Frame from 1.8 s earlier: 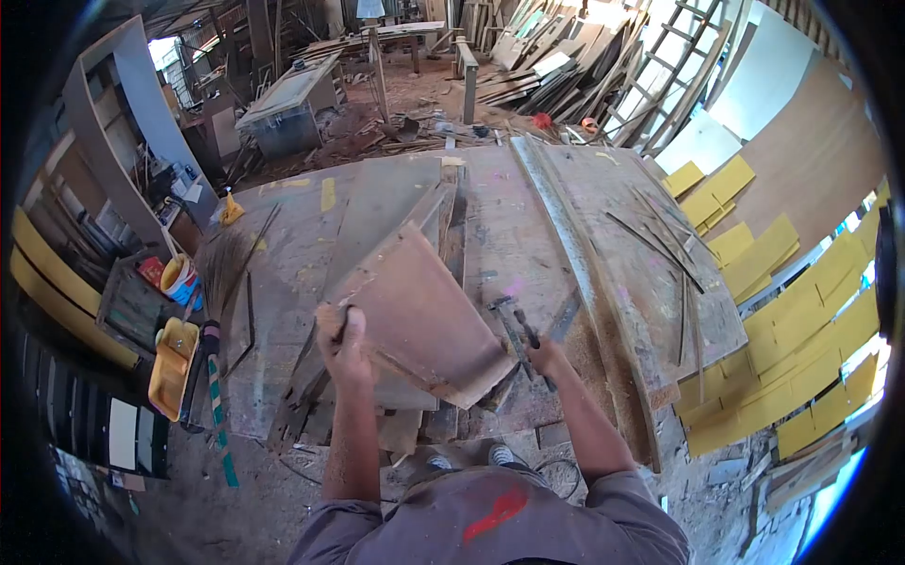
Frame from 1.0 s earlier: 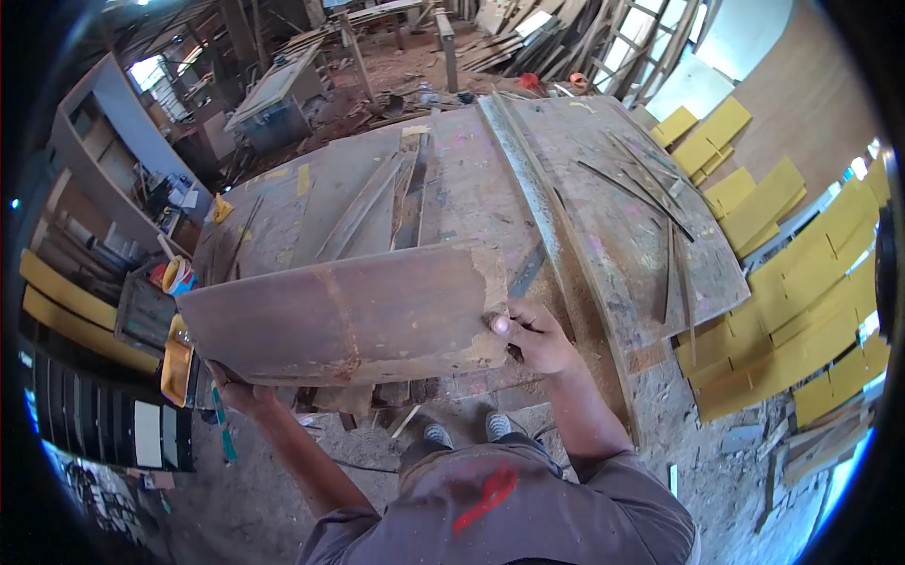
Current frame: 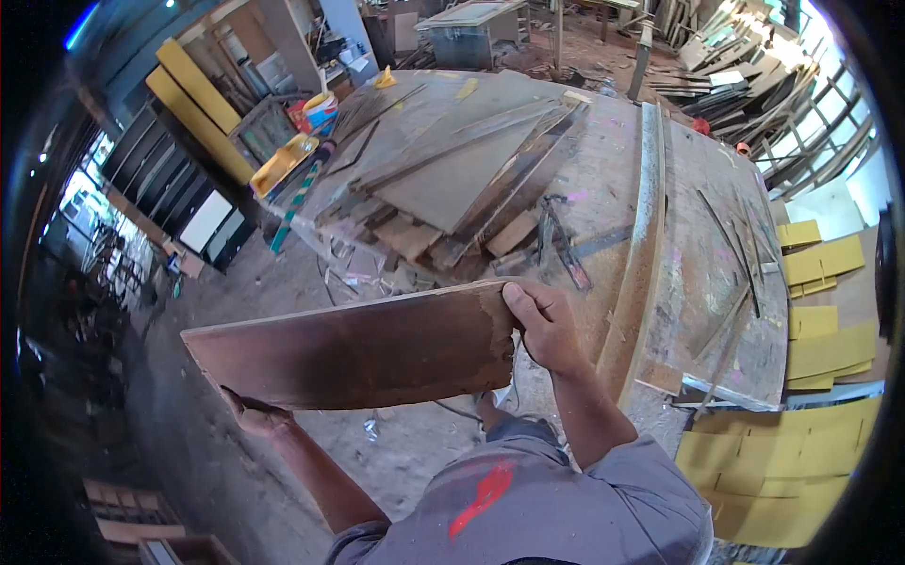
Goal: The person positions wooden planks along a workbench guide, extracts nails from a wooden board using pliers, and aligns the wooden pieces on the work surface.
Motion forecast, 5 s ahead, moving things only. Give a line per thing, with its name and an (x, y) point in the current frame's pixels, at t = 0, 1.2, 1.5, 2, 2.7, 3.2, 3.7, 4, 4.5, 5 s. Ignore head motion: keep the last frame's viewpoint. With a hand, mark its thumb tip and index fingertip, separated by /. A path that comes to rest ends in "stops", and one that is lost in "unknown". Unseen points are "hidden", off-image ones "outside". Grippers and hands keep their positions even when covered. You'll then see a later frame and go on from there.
brown wooden board: (361, 350) (625, 354) (613, 352) (612, 347) (672, 327) (678, 322) (674, 312) (684, 296) (683, 286) (690, 259)
flat dark wooden slat: (724, 322) (724, 322) (749, 308) (758, 297) (776, 313) stops
long light-brown wooden strip: (727, 356) (727, 356) (749, 331) (767, 320) (783, 345) hidden hidden hidden hidden hidden
left hand: (222, 386)/(219, 365) (537, 443)/(505, 409) (546, 445)/(520, 433) (527, 418)/(520, 399) (638, 400)/(625, 389) (672, 407)/(668, 414) (651, 398)/(650, 411) (672, 371)/(674, 386) (668, 358)/(671, 373) (676, 327)/(678, 341)
right hand: (508, 291)/(486, 285) (705, 365)/(704, 353) (736, 373)/(736, 362) (756, 354)/(756, 340) (712, 312)/(708, 305) (701, 282)/(705, 272) (695, 309)/(706, 288) (696, 296)/(707, 277) (697, 282)/(708, 263) (700, 257)/(707, 243)

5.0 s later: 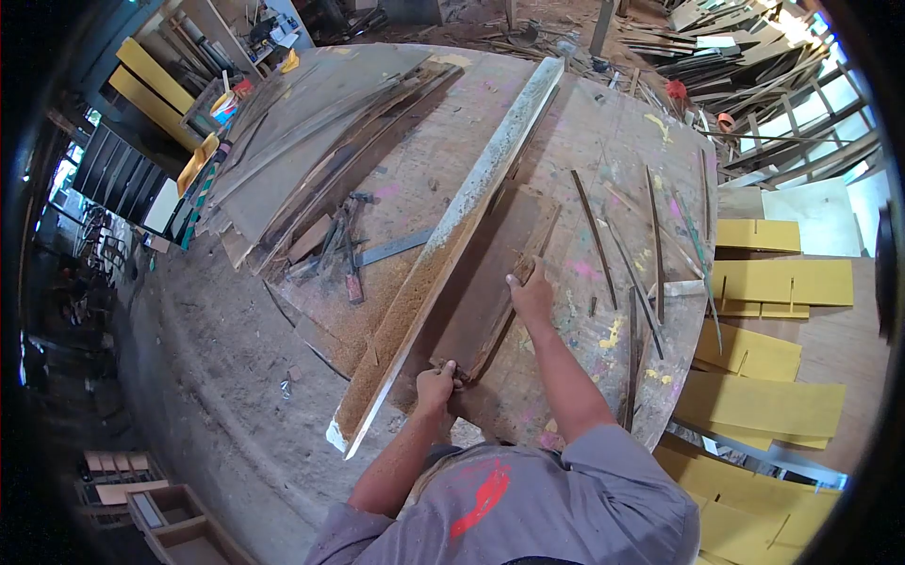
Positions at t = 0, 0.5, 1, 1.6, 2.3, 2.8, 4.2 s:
brown wooden board: (495, 280) (511, 253) (511, 249) (518, 229) (537, 191) (542, 170) (507, 328)
left hand: (453, 362)/(456, 378) (467, 332)/(470, 347) (464, 328)/(461, 349) (440, 396)/(434, 411) (441, 397)/(437, 412) (441, 394)/(439, 410) (449, 417)/(443, 431)
right hand: (511, 278)/(536, 257) (489, 324)/(507, 288) (474, 341)/(500, 293) (484, 315)/(509, 269) (509, 267)/(533, 222) (520, 245)/(542, 201) (487, 428)/(509, 385)

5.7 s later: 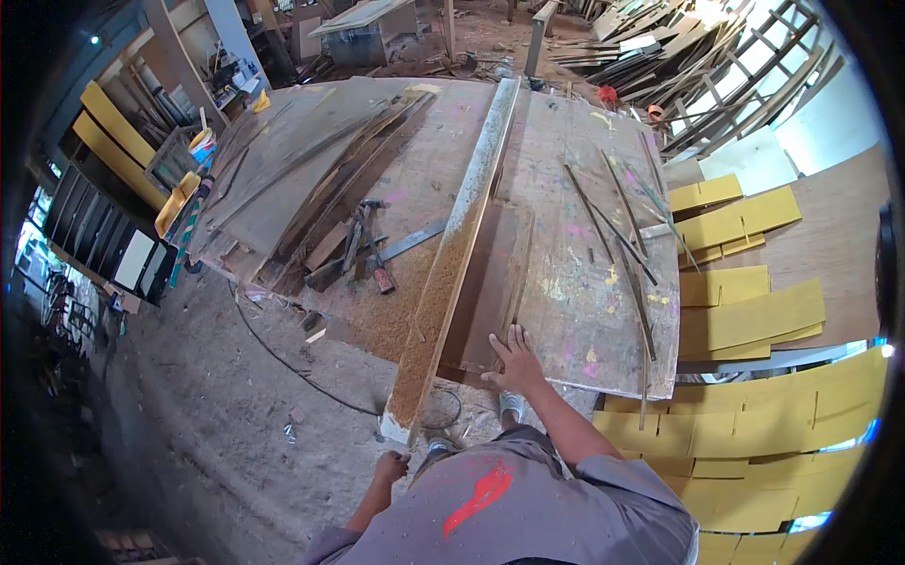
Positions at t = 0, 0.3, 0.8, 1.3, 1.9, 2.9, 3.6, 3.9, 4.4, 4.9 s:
brown wooden board: (491, 287) (500, 271) (508, 240) (518, 212) (524, 187) (530, 158) (551, 203) (548, 236) (553, 244) (541, 250)
thin dark wooden strip: (591, 213) (591, 213) (591, 213) (591, 213) (591, 213) (591, 213) (591, 213) (585, 209) (521, 220) (390, 370)
left hand: (409, 454)/(405, 464) (414, 452)/(409, 463) (425, 448)/(417, 459) (438, 443)/(432, 452) (466, 400)/(458, 412) (495, 332)/(485, 339) (597, 257)/(590, 257) (613, 239)/(600, 242) (519, 266)/(510, 266) (365, 359)/(356, 352)
right hand: (484, 377)/(494, 334) (489, 359)/(499, 317) (499, 320)/(508, 280) (508, 286)/(515, 249) (514, 256)/(521, 221) (524, 212)/(528, 182) (553, 271)/(555, 246) (554, 327)/(555, 304) (552, 329)/(557, 297) (543, 335)/(549, 299)

